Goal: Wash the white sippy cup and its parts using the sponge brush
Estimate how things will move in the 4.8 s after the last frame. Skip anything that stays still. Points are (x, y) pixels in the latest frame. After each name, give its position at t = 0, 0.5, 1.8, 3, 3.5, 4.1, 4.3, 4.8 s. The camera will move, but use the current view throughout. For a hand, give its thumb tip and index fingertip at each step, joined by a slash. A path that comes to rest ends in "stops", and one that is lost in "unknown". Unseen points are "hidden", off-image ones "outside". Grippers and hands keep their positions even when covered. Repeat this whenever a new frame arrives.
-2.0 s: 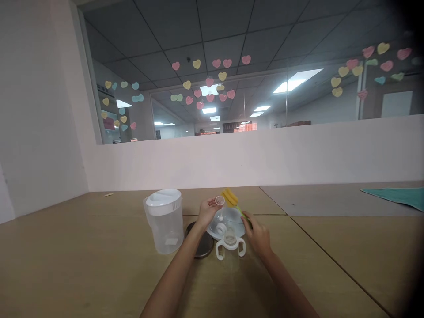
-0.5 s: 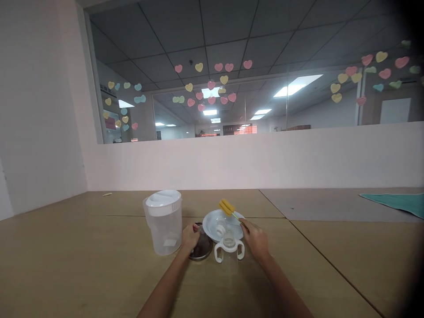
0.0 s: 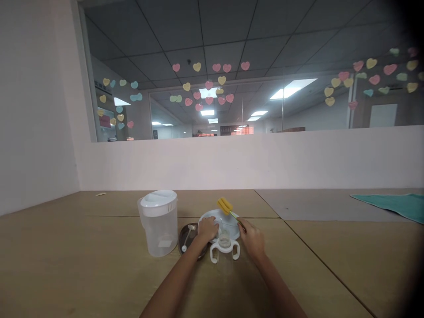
yellow sponge brush with green handle: (234, 215) (235, 215) (227, 224) (230, 226) (234, 220) stops
clear dome cap: hidden hidden (199, 219) (201, 224) (192, 228) (194, 233) stops
left hand: (217, 224)/(217, 221) (226, 224)/(221, 218) (191, 213)/(196, 213) (203, 224)/(203, 215) (193, 227)/(194, 219) (194, 235)/(197, 226) stops
right hand: (241, 224)/(237, 219) (242, 224)/(237, 219) (242, 231)/(234, 228) (245, 233)/(241, 234) (247, 229)/(242, 227) stops

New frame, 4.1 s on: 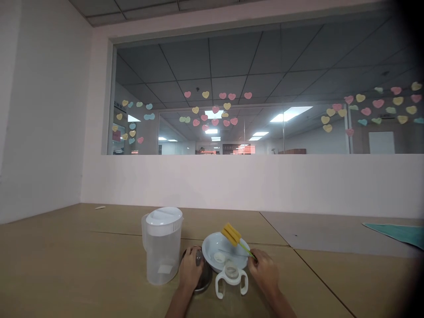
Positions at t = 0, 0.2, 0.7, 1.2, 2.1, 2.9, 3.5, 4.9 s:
left hand: (198, 260)/(201, 250) (198, 262)/(201, 252) (195, 261)/(199, 249) (195, 258)/(200, 248) (224, 254)/(221, 253) (225, 263)/(223, 256) (227, 261)/(232, 260) (205, 260)/(211, 263)

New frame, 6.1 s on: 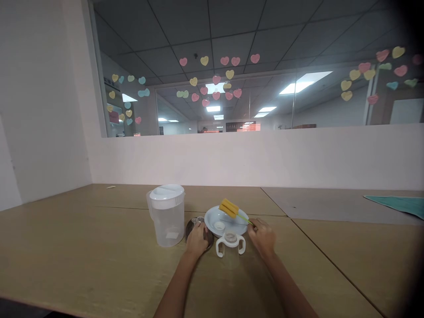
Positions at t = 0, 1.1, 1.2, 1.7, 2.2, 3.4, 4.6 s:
yellow sponge brush with green handle: (240, 217) (232, 221) (233, 223) (235, 224) (235, 230) (244, 215) (241, 217)
white screw collar: (219, 225) (219, 225) (219, 225) (219, 225) (219, 225) hidden (204, 220)
left hand: (203, 237)/(207, 232) (202, 236)/(207, 221) (203, 236)/(207, 221) (203, 226)/(208, 221) (209, 228)/(214, 227) (233, 227)/(229, 228) (206, 222)/(206, 215)
right hand: (254, 224)/(248, 221) (241, 223)/(249, 232) (241, 225)/(250, 233) (241, 224)/(252, 228) (241, 225)/(251, 232) (257, 216)/(256, 225) (255, 216)/(254, 224)

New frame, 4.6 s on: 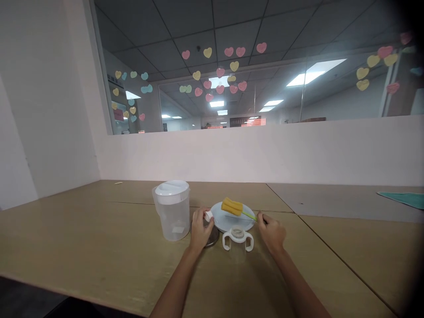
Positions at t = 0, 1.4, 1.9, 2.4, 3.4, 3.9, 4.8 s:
yellow sponge brush with green handle: (245, 213) (250, 214) (253, 214) (254, 219) (266, 206) (254, 224) (251, 228)
clear sippy cup with white handles: (238, 243) (238, 243) (230, 234) (208, 220) (213, 211) (227, 223) (238, 243)
white screw collar: (208, 216) (205, 232) stops
left hand: (211, 217)/(210, 211) (239, 244)/(238, 226) (239, 240)/(227, 220) (214, 220)/(210, 210) (216, 210)/(225, 208) (231, 224)/(221, 207) (234, 243)/(227, 224)
right hand: (260, 212)/(259, 220) (258, 213)/(258, 220) (260, 211)/(258, 220) (261, 210)/(262, 220) (280, 211)/(279, 218) (259, 230)/(259, 232) (250, 220)/(249, 222)

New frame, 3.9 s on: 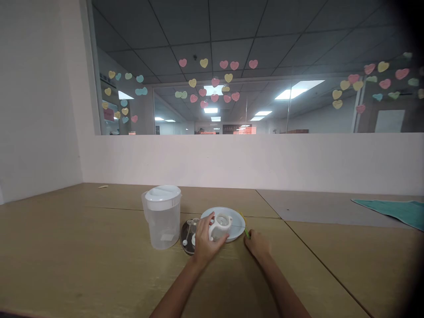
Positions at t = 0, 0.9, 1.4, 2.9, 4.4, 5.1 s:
yellow sponge brush with green handle: (246, 230) (239, 224) stops
clear sippy cup with white handles: (219, 230) (230, 251) stops
clear spout with weighted straw: (189, 225) (189, 225) (189, 225) (218, 224) (216, 228) (212, 229)
thin wire straw brush: (236, 225) (236, 225) (221, 218) (213, 209) hidden hidden
left hand: (223, 231)/(213, 213) (225, 250)/(218, 230) (196, 229)/(195, 232) (216, 226)/(220, 223) (219, 227)/(220, 231) (214, 228)/(218, 229)
right hand: (249, 237)/(250, 239) (242, 226)/(240, 229) (227, 213)/(226, 215) (212, 196)/(220, 214) (208, 211)/(214, 217) (202, 212)/(207, 219)

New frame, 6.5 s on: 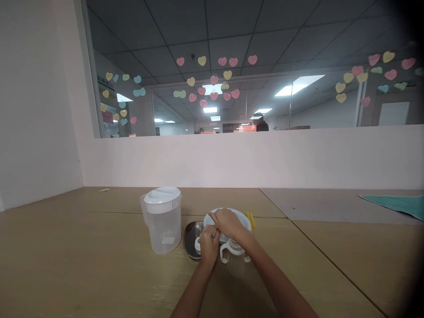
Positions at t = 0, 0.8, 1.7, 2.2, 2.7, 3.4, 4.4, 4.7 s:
clear spout with weighted straw: (217, 229) (218, 229) (223, 227) (222, 227) (222, 228) (232, 233) (232, 223) (232, 233)
white screw collar: (198, 244) (198, 244) (198, 244) (198, 244) (198, 244) hidden (202, 226) (208, 222)
thin wire straw brush: hidden hidden (226, 216) (237, 219) (232, 224) (223, 232) stops
left hand: (219, 228)/(222, 234) (220, 227)/(223, 233) (222, 228)/(225, 232) (222, 230)/(225, 231) (223, 230)/(226, 231) (200, 234)/(205, 233) (198, 231)/(201, 227) (203, 227)/(205, 225)
right hand: (212, 215)/(216, 221) (210, 214)/(216, 225) (225, 194)/(237, 213) (237, 210)/(237, 214) (235, 218)/(231, 214) (236, 234)/(234, 237) (234, 230)/(235, 228) (238, 243)/(235, 231)

